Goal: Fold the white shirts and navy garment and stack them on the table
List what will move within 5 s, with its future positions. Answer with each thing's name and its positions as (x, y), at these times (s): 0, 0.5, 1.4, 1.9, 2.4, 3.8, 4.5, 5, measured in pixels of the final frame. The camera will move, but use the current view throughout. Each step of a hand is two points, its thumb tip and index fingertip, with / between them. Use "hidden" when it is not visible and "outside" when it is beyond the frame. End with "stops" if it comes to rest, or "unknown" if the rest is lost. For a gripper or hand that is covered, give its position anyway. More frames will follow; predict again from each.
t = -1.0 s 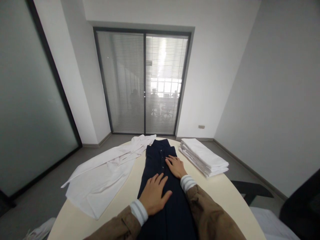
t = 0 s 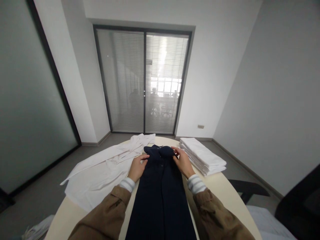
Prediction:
navy button-up shirt: (162, 185) (162, 197) (164, 195) (166, 206) (164, 200) (165, 207) (165, 207) (166, 198)
left hand: (149, 160)/(150, 156) (152, 175)/(146, 169) (150, 169)/(152, 164) (146, 175)/(148, 177) (149, 167)/(152, 164) (151, 185)/(152, 182) (150, 170)/(152, 169) (150, 174)/(143, 164)
right hand: (175, 156)/(171, 148) (175, 178)/(173, 175) (175, 174)/(174, 160) (186, 188)/(179, 169) (175, 176)/(175, 164) (181, 172)/(184, 165) (178, 177)/(177, 165) (176, 165)/(180, 154)

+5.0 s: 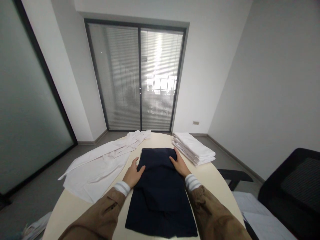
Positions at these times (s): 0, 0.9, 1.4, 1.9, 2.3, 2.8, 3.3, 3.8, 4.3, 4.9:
navy button-up shirt: (160, 185) (159, 188) (157, 171) stops
left hand: (145, 165)/(139, 157) (145, 185)/(144, 164) (144, 167)/(142, 155) (143, 169)/(141, 160) (148, 177)/(145, 164) (146, 172)/(143, 169) (148, 178)/(147, 171) (148, 191)/(151, 172) (147, 174)/(147, 169) (144, 174)/(147, 172)
right hand: (170, 157)/(174, 147) (173, 186)/(171, 166) (170, 171)/(170, 159) (172, 186)/(168, 169) (171, 168)/(174, 160) (178, 173)/(176, 165) (182, 178)/(175, 170) (172, 183)/(170, 168) (171, 177)/(175, 157) (172, 173)/(172, 161)

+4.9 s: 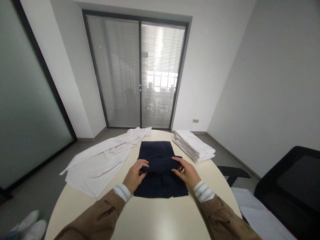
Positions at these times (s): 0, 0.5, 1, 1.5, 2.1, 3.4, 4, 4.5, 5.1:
navy button-up shirt: (159, 167) (160, 167) (159, 160) (157, 161) (158, 161) (157, 169) (158, 183) stops
left hand: (146, 170)/(148, 168) (148, 180)/(153, 172) (147, 171)/(152, 163) (150, 174)/(156, 172) (155, 183)/(160, 181) (158, 204)/(165, 179) (152, 159)/(150, 152) (153, 163)/(154, 154) (146, 161)/(144, 152)
right hand: (173, 169)/(173, 158) (172, 180)/(167, 170) (170, 174)/(164, 167) (170, 174)/(164, 170) (168, 184)/(163, 182) (151, 154)/(153, 147) (159, 157)/(163, 151) (158, 160)/(157, 151) (165, 157)/(170, 151)

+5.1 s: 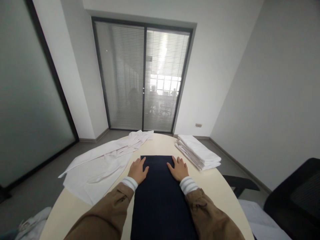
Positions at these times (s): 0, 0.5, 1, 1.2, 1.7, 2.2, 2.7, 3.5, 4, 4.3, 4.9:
navy button-up shirt: (161, 193) (161, 190) (162, 183) (163, 179) (162, 178) (161, 176) (161, 179) (162, 177) (162, 178) (162, 177) (166, 176)
right hand: (167, 163)/(173, 157) (172, 160)/(173, 151) (172, 165)/(171, 158) (173, 162)/(173, 155) (173, 168)/(172, 159) (174, 165)/(172, 160) (176, 165)/(173, 158) (178, 161)/(181, 163) (178, 161)/(179, 161) (179, 159)/(180, 160) (174, 160)/(174, 155)

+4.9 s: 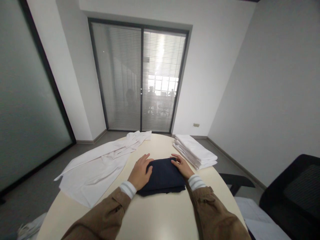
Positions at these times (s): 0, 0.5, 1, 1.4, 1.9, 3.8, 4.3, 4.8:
navy button-up shirt: (163, 176) (157, 178) (157, 178) (157, 177) (158, 174) (194, 132) (197, 143) (195, 144)
left hand: (150, 167)/(153, 161) (153, 175)/(153, 165) (151, 171)/(146, 162) (145, 168)/(142, 159) (143, 161)/(143, 156) (148, 174)/(150, 169) stops
right hand: (171, 160)/(171, 155) (155, 172)/(155, 162) (163, 167)/(169, 161) (168, 167)/(170, 160) (173, 163)/(172, 159) (200, 137)/(203, 133) (205, 143)/(209, 141) (191, 136)/(196, 132)

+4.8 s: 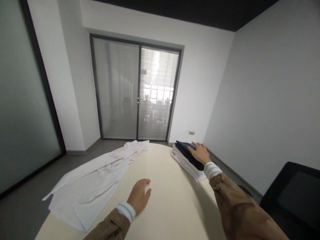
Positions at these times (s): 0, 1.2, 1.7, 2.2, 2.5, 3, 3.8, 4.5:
white long-sleeved shirt: (92, 183) (129, 202) (153, 208) (142, 200) (139, 204) (142, 205) stops
left hand: (148, 189)/(151, 183) (156, 203)/(155, 192) (149, 198)/(147, 187) (113, 176)/(112, 170) (111, 181)/(111, 175) (120, 187)/(120, 185) (142, 194)/(144, 185) (122, 189)/(124, 176)
right hand: (189, 147)/(193, 142) (161, 186)/(159, 178) (163, 189)/(162, 190) (183, 183)/(184, 185) (170, 189)/(168, 183) (191, 230)/(201, 234) unknown

